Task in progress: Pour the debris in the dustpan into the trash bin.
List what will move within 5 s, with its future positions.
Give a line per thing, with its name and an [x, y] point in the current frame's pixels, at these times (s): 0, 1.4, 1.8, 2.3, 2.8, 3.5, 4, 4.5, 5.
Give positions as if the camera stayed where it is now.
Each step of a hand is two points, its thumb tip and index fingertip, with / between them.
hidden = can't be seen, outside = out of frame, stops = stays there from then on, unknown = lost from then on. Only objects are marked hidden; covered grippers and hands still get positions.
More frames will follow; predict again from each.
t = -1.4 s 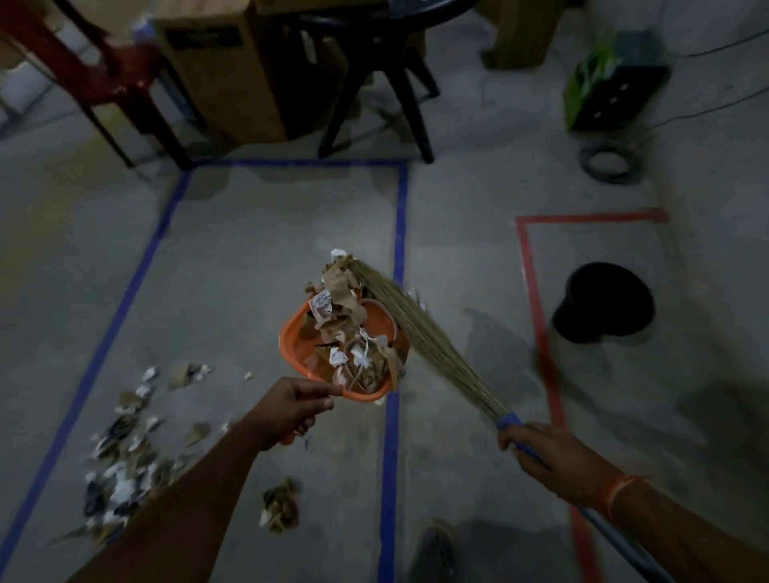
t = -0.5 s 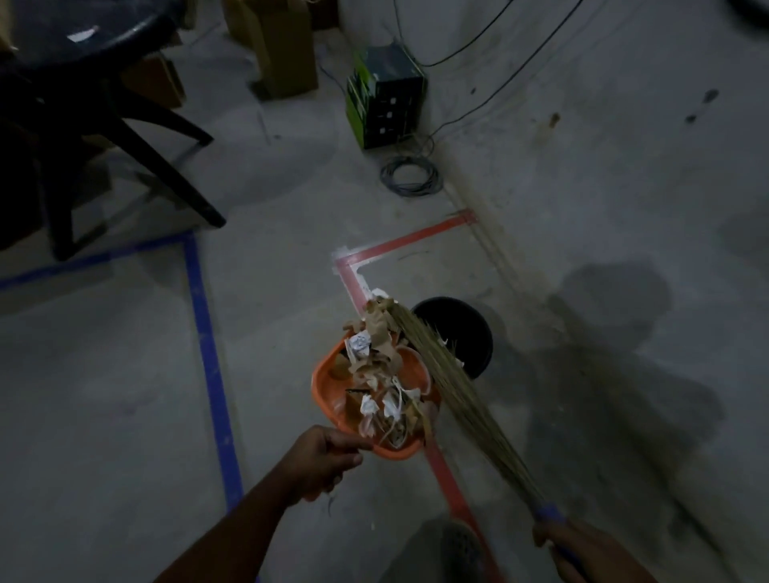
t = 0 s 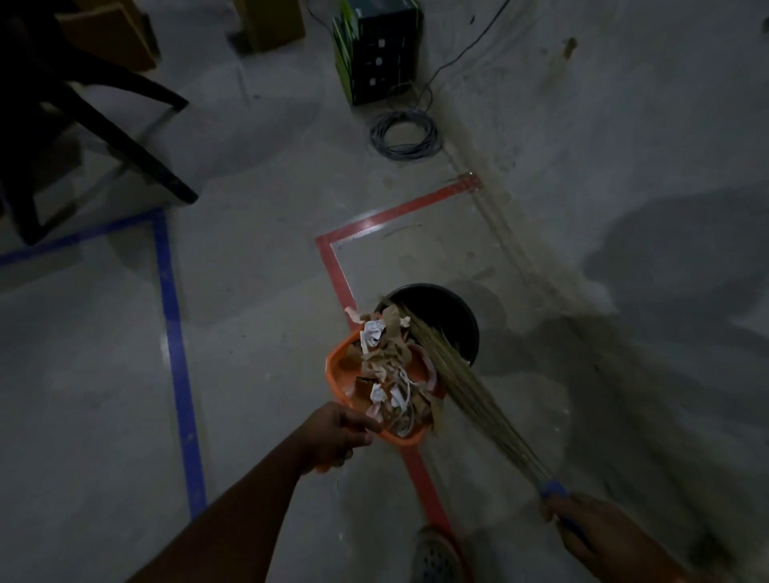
orange plastic dustpan: [384, 385] [390, 366] [248, 456] outside hidden outside outside outside outside
grass broom with blue collar and metal handle: [505, 439] [572, 423] [489, 494] outside outside outside outside outside outside
bunch of cardboard scraps, paper and string: [390, 367] [417, 344] [417, 344] [417, 344] hidden hidden hidden hidden hidden
left hand: [367, 441]/[378, 431] [383, 413]/[388, 410] [255, 535]/[266, 521] outside unknown
right hand: [561, 529]/[546, 512] [636, 537]/[613, 522] outside outside outside outside outside outside outside

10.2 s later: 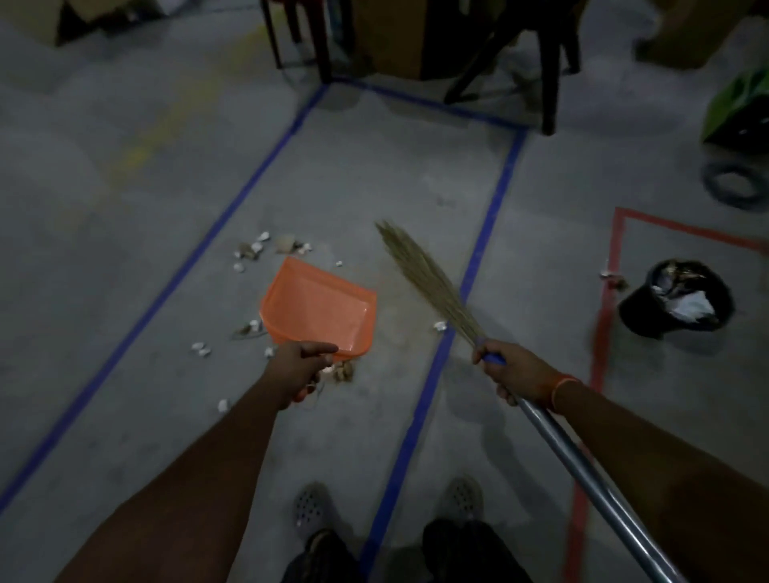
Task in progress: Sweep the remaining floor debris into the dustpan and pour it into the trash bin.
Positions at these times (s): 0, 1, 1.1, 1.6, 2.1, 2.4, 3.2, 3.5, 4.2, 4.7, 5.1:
orange plastic dustpan: [318, 310] [259, 416] [258, 420] [216, 439] [170, 470] [144, 472] [162, 466] [187, 407] [195, 372] [230, 334] [217, 345]
grass broom with blue collar and metal handle: [475, 339] [416, 382] [404, 382] [349, 418] [292, 377] [262, 418] [312, 371] [346, 368] [326, 335] [369, 313] [331, 320]
bunch of crumpled brown scraps and white paper balls: [257, 319] [257, 319] [257, 319] [257, 319] [246, 322] [223, 328] [224, 317] [236, 305] [254, 286] [278, 285] [278, 285]
left hand: [327, 363]/[335, 352] [270, 456]/[274, 449] [270, 460]/[274, 452] [234, 480]/[237, 470] [194, 509]/[197, 499] [175, 505]/[176, 494] [189, 500]/[192, 488] [208, 444]/[212, 434] [207, 409]/[213, 401] [241, 367]/[246, 360] [231, 377]/[234, 369]
right hand: [491, 366]/[481, 367] [415, 392]/[409, 392] [402, 388]/[396, 388] [350, 434]/[345, 435] [298, 391]/[293, 392] [277, 431]/[272, 436] [319, 386]/[314, 390] [350, 383]/[344, 388] [329, 349]/[324, 351] [371, 323]/[365, 324] [333, 331]/[328, 332]

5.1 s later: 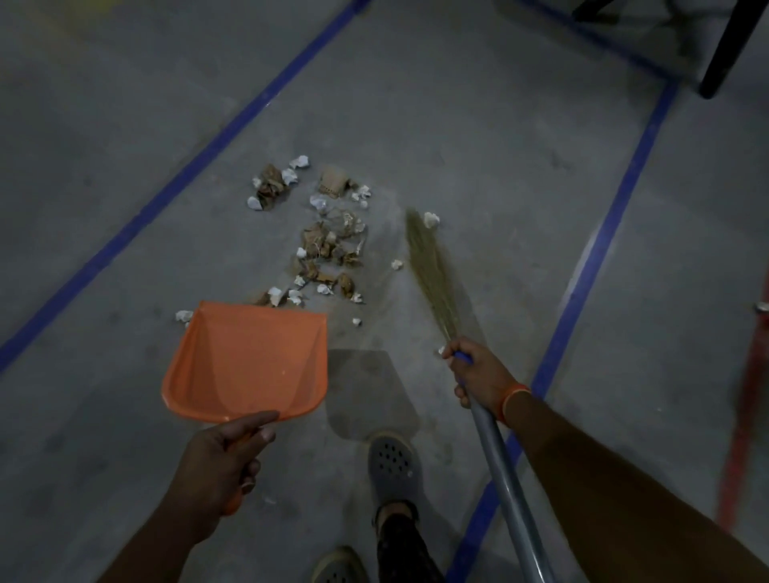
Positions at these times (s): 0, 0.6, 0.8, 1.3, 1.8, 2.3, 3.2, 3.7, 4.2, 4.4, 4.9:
orange plastic dustpan: [248, 363] [151, 512] [120, 526] [61, 565] [176, 471] [268, 386] [297, 334] [299, 293] [253, 247] [207, 228] [179, 209]
grass broom with blue collar and metal handle: [454, 339] [395, 443] [367, 403] [238, 436] [366, 319] [426, 300] [477, 262] [501, 240] [486, 217] [469, 235] [448, 274]
bunch of crumpled brown scraps and white paper balls: [322, 240] [322, 240] [302, 243] [261, 275] [304, 238] [332, 219] [330, 209] [326, 195] [324, 204] stops
left hand: [272, 434]/[278, 416] outside/[199, 573] outside outside [225, 532]/[229, 512] [318, 433]/[314, 417] [346, 379]/[340, 364] [344, 344]/[342, 330] [272, 312]/[279, 303] [202, 289]/[214, 284] [153, 256]/[167, 252]
right hand: [455, 360]/[448, 361] [400, 473]/[391, 481] [371, 433]/[362, 437] [254, 454]/[245, 465] [378, 337]/[370, 340] [457, 318]/[453, 324] [511, 275]/[509, 281] [529, 265]/[526, 264] [510, 255]/[504, 256] [485, 286]/[482, 296] [446, 313]/[436, 309]

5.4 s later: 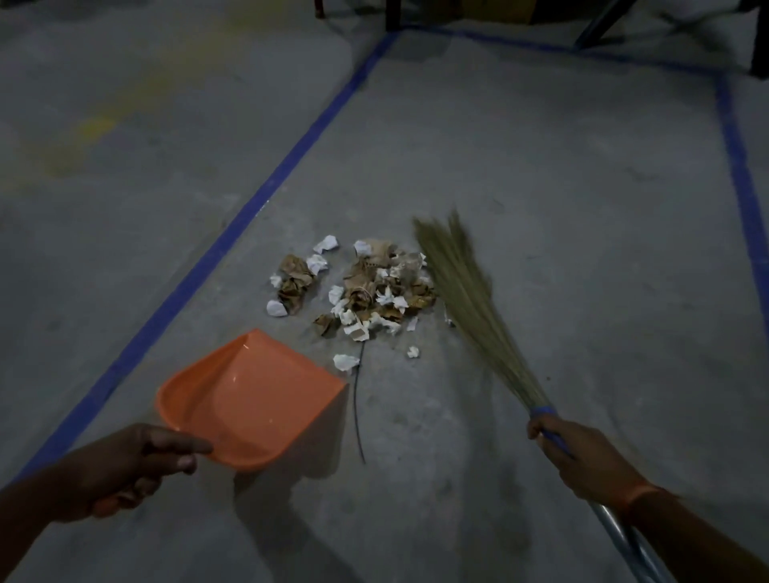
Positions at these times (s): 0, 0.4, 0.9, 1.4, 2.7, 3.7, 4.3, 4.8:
orange plastic dustpan: [250, 400] [285, 373] [302, 372] [317, 368] [304, 387] [218, 379] [232, 369] [229, 394]
grass broom with blue collar and metal handle: [529, 391] [533, 378] [540, 394] [515, 415] [515, 466] [400, 319] [408, 394] [458, 431]
bunch of crumpled brown scraps and white paper balls: [370, 291] [370, 291] [370, 291] [358, 298] [315, 334] [243, 339] [241, 345] [242, 355]
left hand: [188, 469]/[203, 450] [233, 424]/[248, 413] [256, 423]/[272, 413] [283, 416]/[298, 402] [275, 432]/[289, 417] [179, 436]/[195, 421] [208, 417]/[224, 401] [191, 462]/[208, 442]
right hand: [542, 440]/[533, 441] [554, 416]/[546, 420] [552, 424]/[545, 429] [537, 454]/[529, 461] [551, 526]/[541, 534] [427, 340]/[416, 348] [445, 421]/[433, 432] [503, 486]/[493, 485]

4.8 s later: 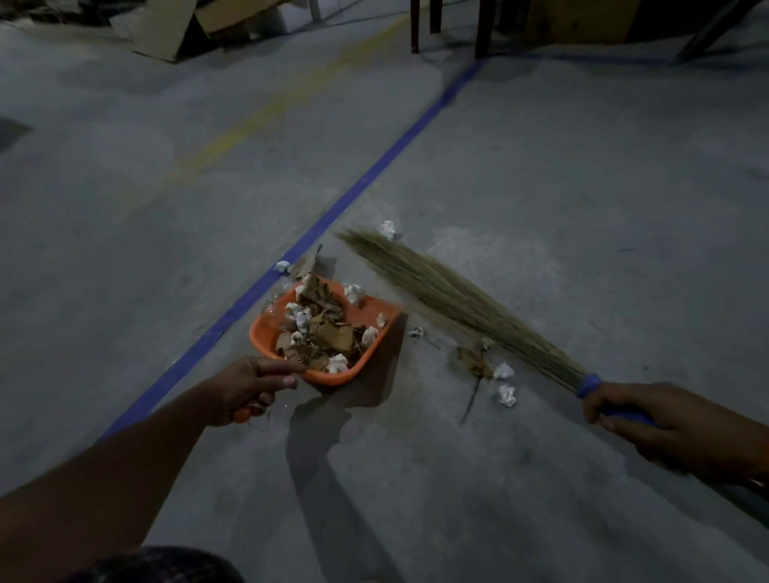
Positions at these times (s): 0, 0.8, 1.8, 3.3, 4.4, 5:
orange plastic dustpan: [324, 332] [387, 409] [387, 392] [407, 338] [651, 134] hidden
grass broom with blue collar and metal handle: [553, 363] [643, 481] [630, 461] [588, 461] outside hidden
bunch of crumpled brown scraps and white paper balls: [324, 327] [379, 397] [380, 382] [392, 336] [554, 198] outside
left hand: [288, 383]/[304, 371] [319, 472]/[334, 454] [327, 447]/[338, 432] [351, 388]/[370, 378] [570, 194]/[593, 191] unknown
right hand: [605, 417]/[592, 420] [703, 562]/[683, 555] [684, 539]/[672, 544] [630, 520]/[617, 523] outside unknown

